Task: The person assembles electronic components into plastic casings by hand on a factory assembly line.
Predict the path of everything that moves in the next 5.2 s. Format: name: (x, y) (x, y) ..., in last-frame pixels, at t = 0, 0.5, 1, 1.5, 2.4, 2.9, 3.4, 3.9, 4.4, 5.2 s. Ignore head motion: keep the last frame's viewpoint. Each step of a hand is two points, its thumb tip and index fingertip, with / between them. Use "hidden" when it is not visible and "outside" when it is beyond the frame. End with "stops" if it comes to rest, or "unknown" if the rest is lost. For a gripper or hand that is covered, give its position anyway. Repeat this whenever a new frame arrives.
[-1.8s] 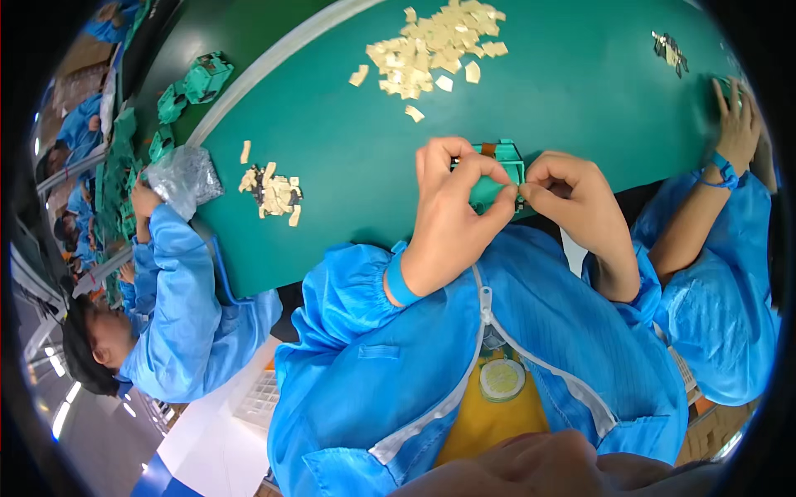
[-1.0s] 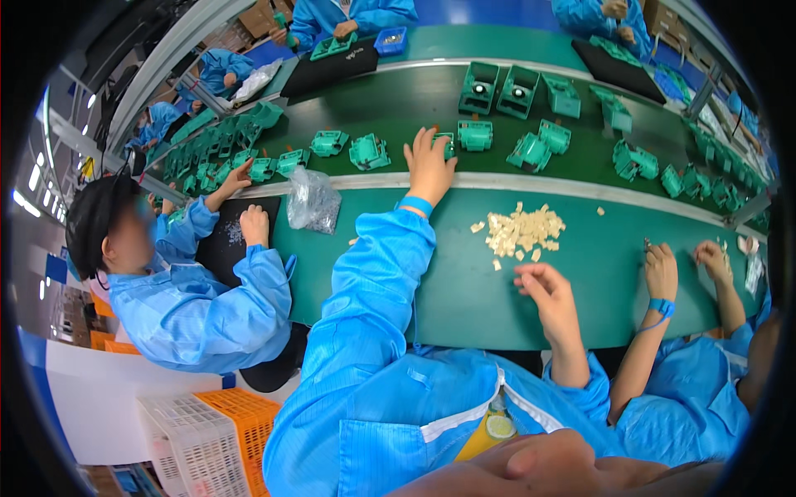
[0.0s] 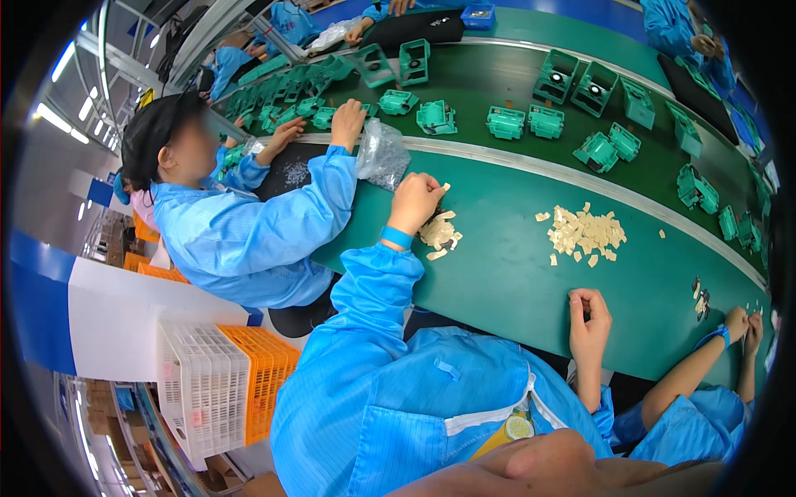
small black adhesive pad: hidden (439, 188) (597, 206) (596, 226) (619, 224) (612, 225) (612, 231) (613, 223) (629, 231) (714, 160)
left hand: (443, 188)/(431, 185) (440, 192)/(434, 191) (591, 210)/(593, 205) (591, 233)/(595, 225) (589, 230)/(586, 230) (605, 235)/(610, 221) (608, 238)/(608, 233) (609, 231)/(610, 224) (618, 237)/(625, 231) (620, 256)/(627, 249)
right hand: (577, 297)/(575, 297) (580, 298)/(579, 297) (596, 219)/(594, 214) (597, 236)/(595, 232) (632, 231)/(628, 229) (618, 234)/(614, 229) (616, 240)/(618, 237) (631, 240)/(634, 237) (639, 231)/(631, 241) (691, 176)/(713, 168)

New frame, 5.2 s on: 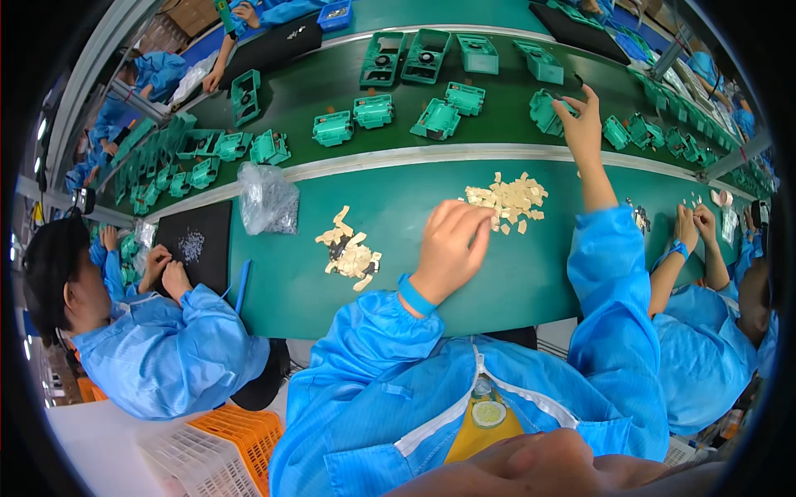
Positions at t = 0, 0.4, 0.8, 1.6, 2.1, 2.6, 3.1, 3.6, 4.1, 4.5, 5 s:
green plastic casing: (549, 112) (504, 288) (516, 291) (518, 279) (511, 283) (492, 291) (492, 291) (492, 291) (505, 274) stops
small black adhesive pad: (578, 80) (480, 215) (542, 278) (540, 297) (535, 295) (529, 293) (533, 299) (533, 297) (530, 293) stops
left hand: (486, 223)/(491, 214) (470, 205)/(463, 185) (505, 317)/(532, 274) (522, 304)/(528, 266) (521, 304)/(530, 295) (526, 373)/(508, 381) (532, 380)/(530, 380) (498, 302)/(513, 300) (503, 289)/(515, 277) (496, 290)/(509, 280) (495, 291)/(499, 265)
right hand: (554, 105)/(578, 88) (509, 253)/(490, 214) (550, 273)/(551, 271) (546, 289)/(553, 290) (535, 284)/(542, 287) (537, 289)/(541, 290) (540, 289)/(544, 291) (540, 288)/(544, 290) (537, 287)/(543, 289) (538, 285)/(543, 288) (529, 292)/(536, 290)

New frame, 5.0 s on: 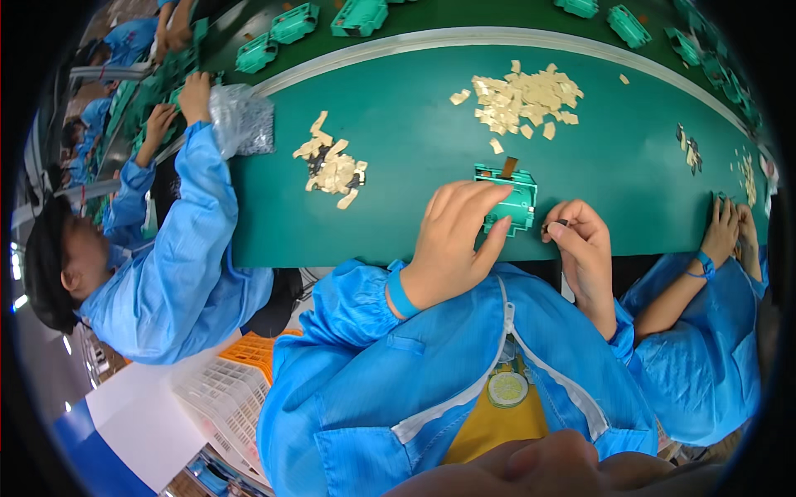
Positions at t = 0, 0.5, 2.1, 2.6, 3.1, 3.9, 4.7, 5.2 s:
green plastic casing: (506, 200) (513, 205) (511, 206) (511, 205) (510, 218) (495, 219) (491, 217) (461, 44)
small black adhesive pad: (556, 225) (555, 223) (547, 224) (545, 224) (526, 235) (510, 238) (501, 238) hidden
left hand: (504, 222)/(508, 190) (523, 238)/(537, 200) (518, 232)/(533, 200) (517, 230)/(529, 199) (511, 244)/(514, 197) (494, 257)/(496, 206) (489, 247)/(490, 210) (475, 71)/(463, 37)
right hand: (551, 227)/(561, 226) (547, 230)/(558, 227) (535, 229)/(548, 228) (537, 227)/(547, 228) (535, 233)/(532, 230) (512, 243)/(515, 246) (510, 240)/(523, 227) (589, 117)/(588, 113)

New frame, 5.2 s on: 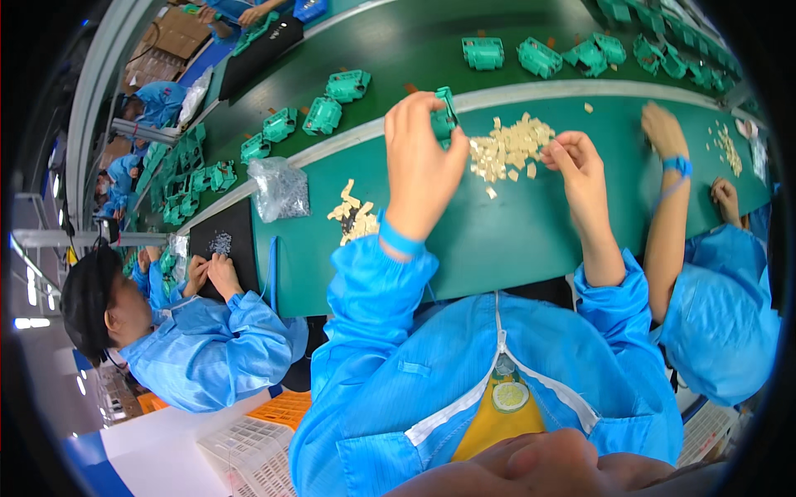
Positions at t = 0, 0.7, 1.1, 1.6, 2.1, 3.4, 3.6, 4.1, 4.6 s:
green plastic casing: (442, 116) (384, 81) stops
left hand: (455, 135)/(441, 110) (501, 167)/(491, 139) (342, 197)/(336, 197) (356, 185)/(350, 187) (357, 182)/(348, 180) (365, 188)/(357, 190) (369, 194)/(361, 195) (375, 188)/(367, 190) (372, 194)/(363, 193)
right hand: (552, 149)/(552, 146) (555, 155)/(557, 153) (548, 161)/(549, 160) (548, 160)/(549, 159) (548, 160)/(548, 159) (558, 166)/(558, 165) (558, 168)/(559, 166) (559, 163)/(561, 163) (562, 154)/(564, 155)

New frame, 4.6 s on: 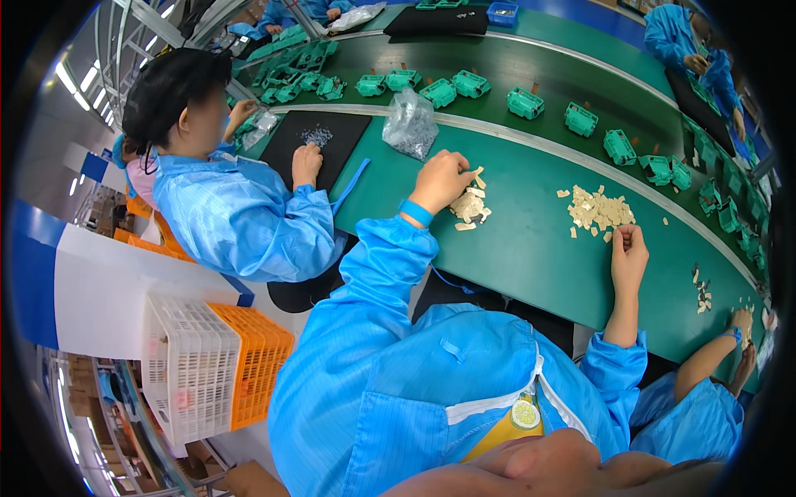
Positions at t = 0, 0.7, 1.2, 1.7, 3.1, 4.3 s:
small black adhesive pad: hidden (467, 149) (562, 164) (614, 194) (612, 216) (623, 221)
left hand: (470, 174)/(462, 170) (460, 152)/(457, 142) (542, 165)/(542, 148) (611, 196)/(611, 188) (607, 218)/(608, 215) (619, 225)/(619, 222)
right hand: (618, 230)/(618, 231) (619, 230)/(620, 231) (627, 232)/(631, 229) (617, 202)/(615, 199) (615, 222)/(613, 221) (627, 228)/(629, 226)

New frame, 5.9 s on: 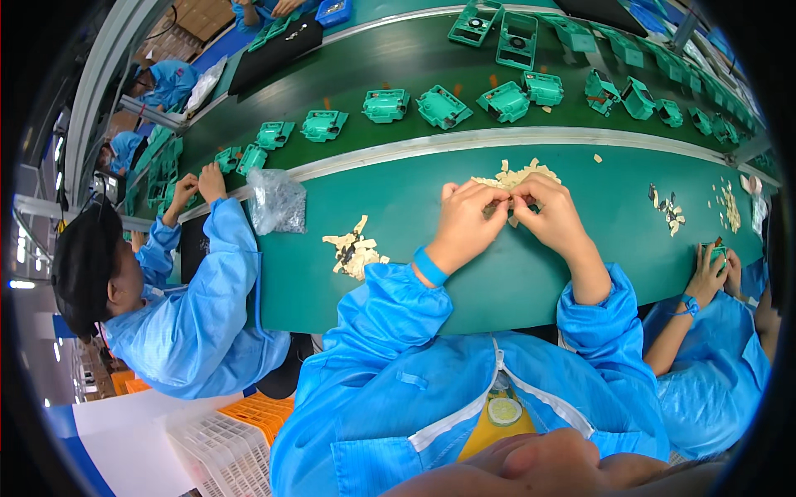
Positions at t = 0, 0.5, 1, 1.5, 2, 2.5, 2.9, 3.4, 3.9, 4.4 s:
green plastic casing: (638, 98) (638, 98) (638, 98) (644, 108) (555, 263) (554, 273) (556, 272) stops
small black adhesive pad: (511, 198) (511, 187) (530, 200) (636, 88) (564, 181) (582, 284) stops
left hand: (505, 206)/(505, 202) (507, 197)/(510, 190) (520, 207)/(527, 197) (514, 219)/(516, 207) (537, 244)/(544, 228) (552, 300)/(568, 262) (554, 294)/(569, 260) (555, 291)/(572, 259) stops
right hand: (518, 201)/(518, 197) (531, 185)/(533, 184) (538, 186)/(537, 199) (607, 90)/(633, 78) (571, 236)/(568, 197) (575, 290)/(582, 292) (577, 287)/(587, 290) stops

